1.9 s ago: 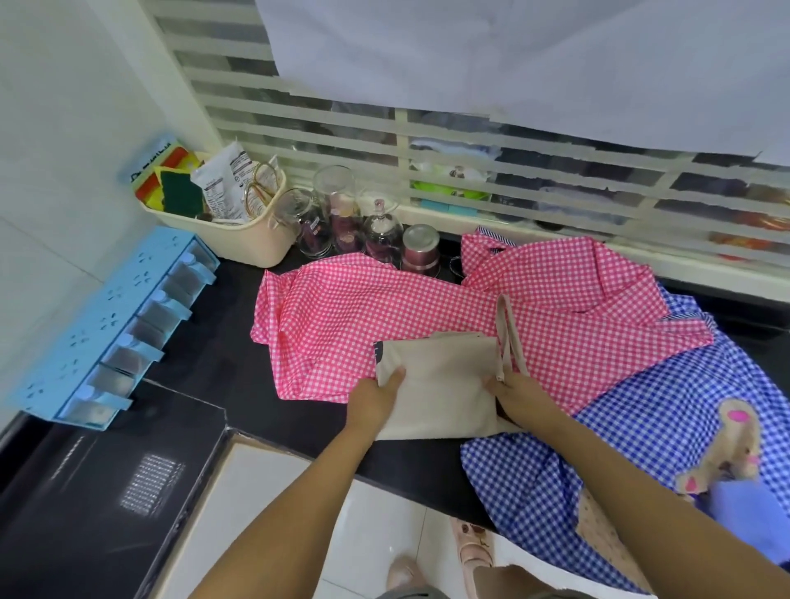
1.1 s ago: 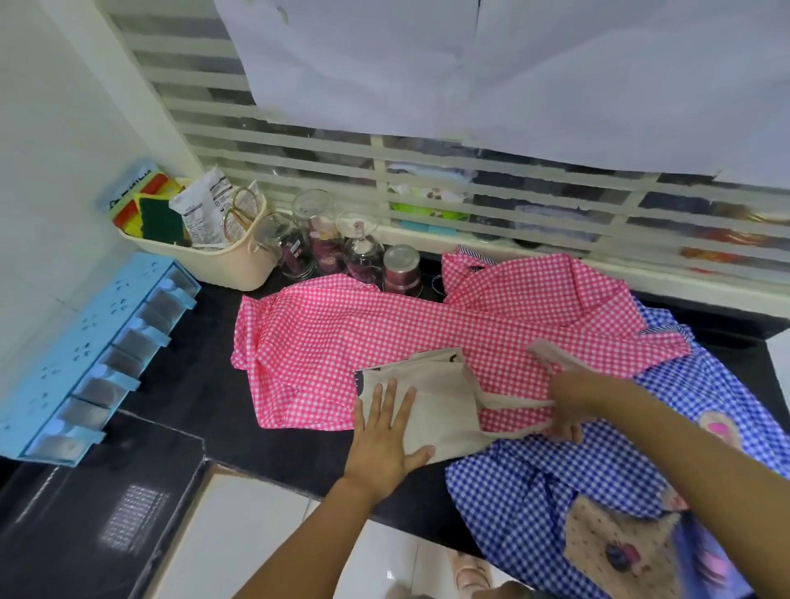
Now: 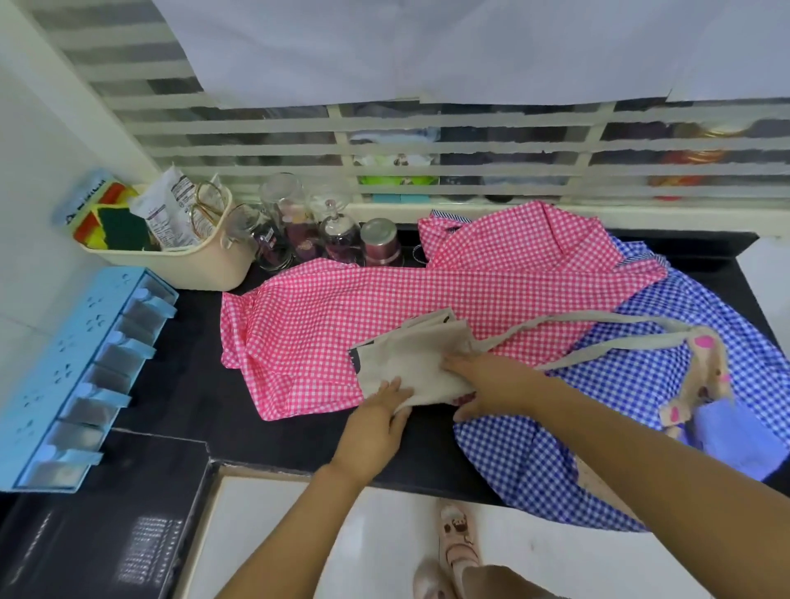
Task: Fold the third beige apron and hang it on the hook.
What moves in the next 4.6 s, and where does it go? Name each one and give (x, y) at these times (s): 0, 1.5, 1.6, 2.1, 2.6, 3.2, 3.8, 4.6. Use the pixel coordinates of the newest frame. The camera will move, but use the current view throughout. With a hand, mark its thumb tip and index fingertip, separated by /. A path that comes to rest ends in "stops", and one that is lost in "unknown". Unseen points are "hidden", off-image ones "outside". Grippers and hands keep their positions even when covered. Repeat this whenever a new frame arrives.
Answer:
beige apron: (413, 358) (444, 306) (454, 312) (475, 268) (485, 265) (449, 266) (441, 234) (450, 242)
left hand: (408, 406)/(409, 378) (444, 286)/(460, 302) (462, 284)/(482, 299) (476, 280)/(499, 255) (490, 266)/(491, 244) (446, 237)/(479, 241) (459, 262)/(468, 230) (455, 252)/(481, 233)
right hand: (455, 410)/(447, 362) (448, 352)/(434, 302) (451, 349)/(434, 301) (471, 246)/(465, 232) (488, 218)/(465, 225) (448, 265)/(447, 267) (449, 246)/(463, 242) (465, 247)/(458, 238)

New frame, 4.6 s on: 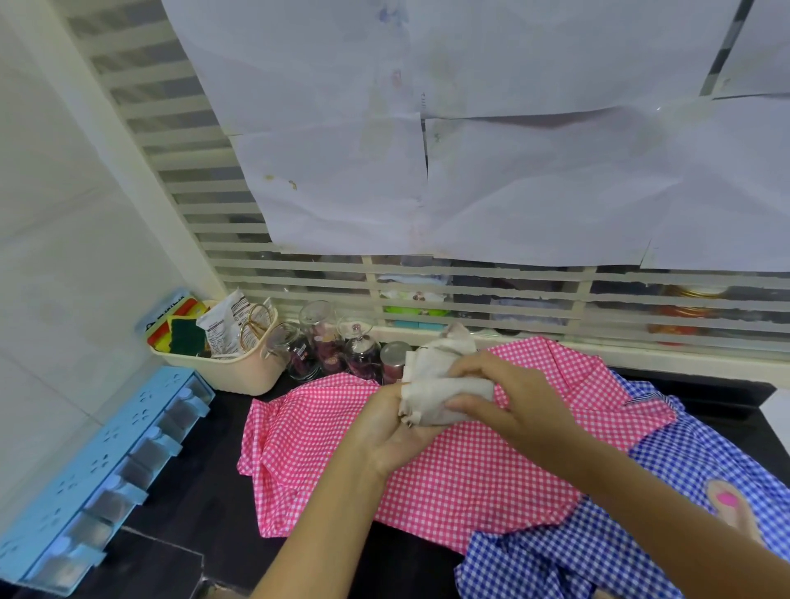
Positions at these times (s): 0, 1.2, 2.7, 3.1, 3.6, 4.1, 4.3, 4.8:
beige apron: (438, 383) (443, 360) (465, 390) (428, 406) (399, 304) (467, 292) (466, 300) (376, 273)
left hand: (445, 390)/(469, 374) (427, 335)/(439, 342) (472, 373)/(465, 369) (429, 412)/(424, 401) (402, 300)/(400, 292) (459, 309)/(481, 292) (458, 320)/(480, 306) (368, 299)/(385, 263)
right hand: (445, 392)/(441, 382) (437, 396)/(442, 430) (465, 278)/(467, 297) (484, 374)/(490, 388) (447, 294)/(424, 276) (490, 277)/(461, 289) (487, 274)/(456, 290) (377, 259)/(370, 261)

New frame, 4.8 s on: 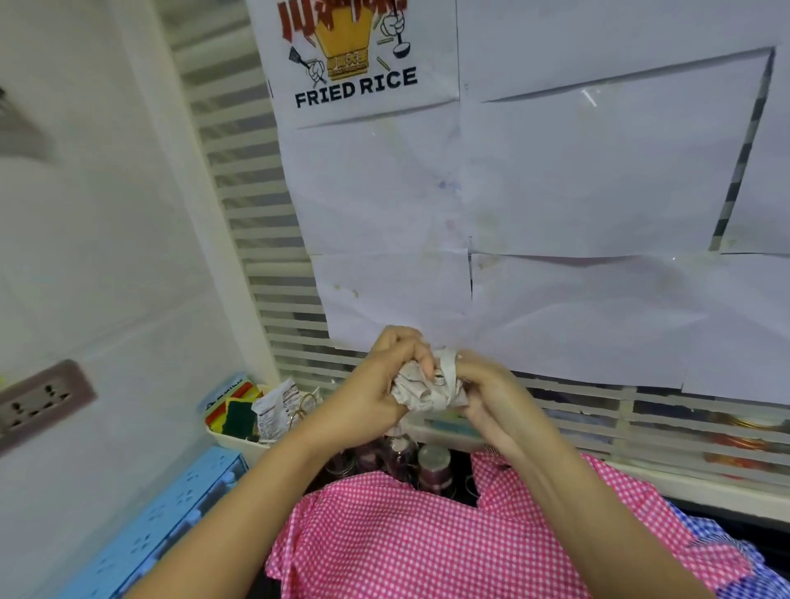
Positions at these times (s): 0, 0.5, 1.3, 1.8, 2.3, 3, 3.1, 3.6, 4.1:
beige apron: (428, 383) (339, 280) (91, 217) outside outside outside outside outside outside
left hand: (421, 407)/(439, 377) (338, 235)/(335, 251) (53, 165)/(62, 195) outside outside outside outside outside outside
right hand: (430, 372)/(421, 370) (346, 280)/(333, 285) (85, 177)/(33, 160) outside outside outside outside outside outside

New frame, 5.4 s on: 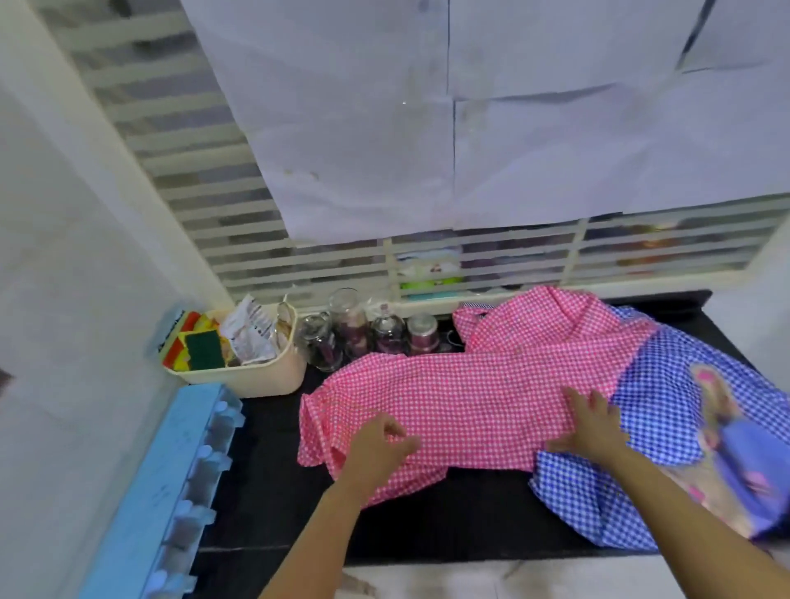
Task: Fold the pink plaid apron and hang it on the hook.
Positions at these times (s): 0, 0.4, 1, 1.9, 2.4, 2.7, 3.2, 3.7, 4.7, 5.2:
pink plaid apron: (469, 395) (469, 395) (530, 403) (560, 561) (651, 532) (718, 575) outside outside outside outside
left hand: (419, 441)/(403, 440) (508, 473)/(488, 411) (572, 413)/(580, 403) (584, 586)/(589, 565) outside/(730, 577) (596, 565)/(545, 511) outside outside outside outside
right hand: (541, 443)/(567, 389) (586, 478)/(585, 408) (615, 458)/(621, 364) outside unknown

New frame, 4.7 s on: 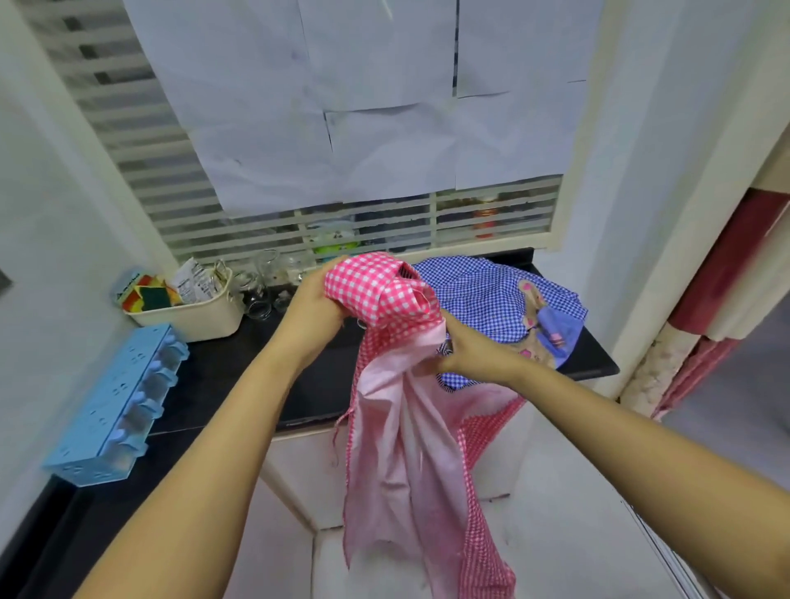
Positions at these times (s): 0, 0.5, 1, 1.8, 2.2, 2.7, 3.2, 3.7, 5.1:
pink plaid apron: (407, 414) (407, 398) (449, 399) (427, 381) (404, 434) (377, 420) (371, 418) (384, 445) (395, 313)
left hand: (360, 286)/(380, 263) (305, 284)/(318, 269) (379, 368)/(367, 303) (303, 281)/(319, 264) (306, 274)/(335, 259) (306, 238)/(336, 216) (236, 326)/(244, 335) (350, 335)/(344, 295) (321, 343)/(320, 349)
right hand: (415, 371)/(412, 325) (439, 336)/(466, 327) (402, 264)/(418, 251) (491, 271)/(491, 261) (466, 279)/(450, 285) (381, 377)/(400, 355) (411, 268)/(405, 270) (344, 321)/(351, 327) (453, 171)/(449, 161)

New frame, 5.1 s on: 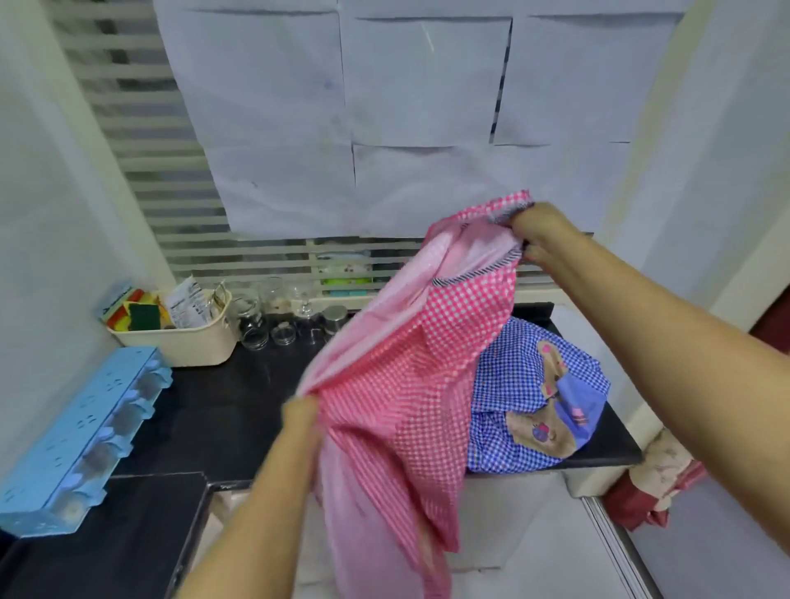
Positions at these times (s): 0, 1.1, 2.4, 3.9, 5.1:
pink plaid apron: (407, 377) (410, 394) (356, 384) (386, 377) (380, 353)
left hand: (320, 398)/(317, 401) (411, 406)/(379, 382) (240, 354)/(245, 357) (342, 428)/(323, 418) (165, 368)/(155, 377)
right hand: (490, 229)/(488, 219) (508, 320)/(493, 311) (381, 331)/(377, 337) (377, 418)/(380, 416) (406, 340)/(399, 341)

